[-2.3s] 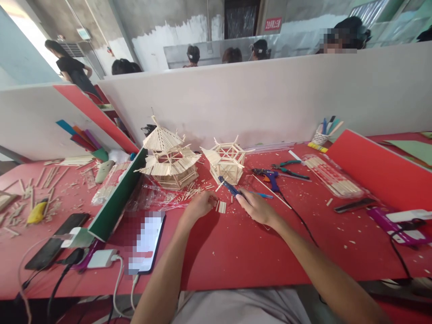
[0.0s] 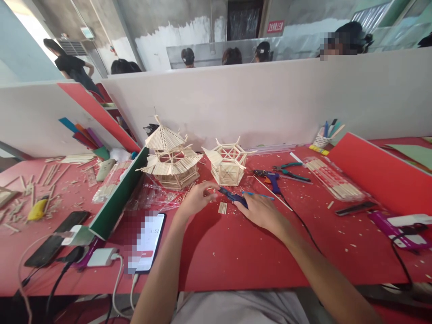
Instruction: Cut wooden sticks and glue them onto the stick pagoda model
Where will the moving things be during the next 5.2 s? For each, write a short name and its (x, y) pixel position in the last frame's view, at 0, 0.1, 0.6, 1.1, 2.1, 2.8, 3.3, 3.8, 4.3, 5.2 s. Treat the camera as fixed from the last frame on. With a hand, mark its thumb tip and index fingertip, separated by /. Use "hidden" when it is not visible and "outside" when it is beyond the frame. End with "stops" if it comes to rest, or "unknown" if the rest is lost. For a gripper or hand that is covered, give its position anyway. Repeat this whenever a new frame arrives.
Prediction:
blue-handled cutters: (236, 199) (238, 198) (251, 208) (258, 209) stops
left hand: (216, 194)/(219, 190) (214, 196)/(218, 192) (212, 203)/(223, 201) (217, 209)/(226, 204) (219, 214)/(226, 206) (219, 214)/(227, 205) (220, 215)/(224, 209) (219, 215)/(225, 207) (221, 215)/(223, 210) (221, 217)/(225, 207)
right hand: (237, 201)/(244, 199) (239, 201)/(247, 199) (247, 210)/(249, 199) (234, 209)/(237, 203) (226, 213)/(228, 206) (225, 214)/(225, 206) (225, 215)/(224, 208) (225, 215)/(224, 208) (225, 216)/(224, 207) (225, 215)/(228, 207)

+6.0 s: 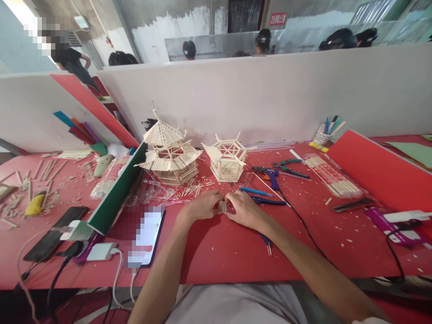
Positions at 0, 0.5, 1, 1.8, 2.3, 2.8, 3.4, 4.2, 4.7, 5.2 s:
left hand: (219, 211)/(223, 207) (219, 212)/(224, 207) (215, 210)/(225, 200) (216, 211)/(222, 205) (217, 212)/(222, 205) (218, 212)/(225, 205) (217, 212)/(223, 206) (218, 211)/(225, 204) (216, 204)/(223, 199) (214, 203)/(220, 202)

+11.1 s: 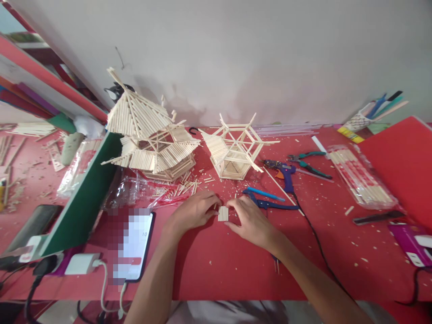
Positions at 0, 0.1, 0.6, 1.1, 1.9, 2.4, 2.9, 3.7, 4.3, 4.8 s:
left hand: (217, 210)/(221, 208) (217, 210)/(221, 208) (217, 209)/(221, 207) (217, 209)/(222, 206) (217, 208)/(222, 206) (222, 221)/(221, 207) (219, 221)/(221, 207) (217, 218)/(218, 208) (217, 217)/(218, 208) (216, 207)/(220, 205)
right hand: (228, 221)/(226, 209) (228, 221)/(226, 209) (228, 221)/(226, 209) (228, 222)/(226, 209) (229, 221)/(227, 209) (228, 221)/(226, 209) (230, 221)/(227, 210) (230, 221)/(227, 209) (230, 221)/(226, 209) (237, 211)/(232, 206)

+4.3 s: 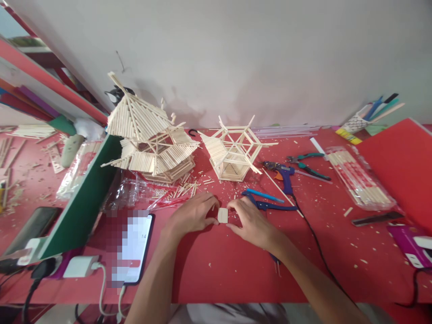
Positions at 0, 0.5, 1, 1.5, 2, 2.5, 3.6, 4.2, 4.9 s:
left hand: (216, 219)/(218, 210) (215, 209)/(220, 206) (211, 203)/(219, 205) (194, 183)/(193, 183) (220, 196)/(222, 195) (217, 191)/(221, 191) (191, 187)/(190, 185) (188, 183)/(192, 180) (194, 188)/(197, 186)
right hand: (229, 223)/(226, 211) (237, 213)/(232, 208) (240, 207)/(238, 204) (247, 198)/(246, 196) (250, 196)/(249, 196) (252, 194)/(251, 193) (250, 195)/(249, 195) (250, 195)/(248, 195) (203, 187)/(197, 187)

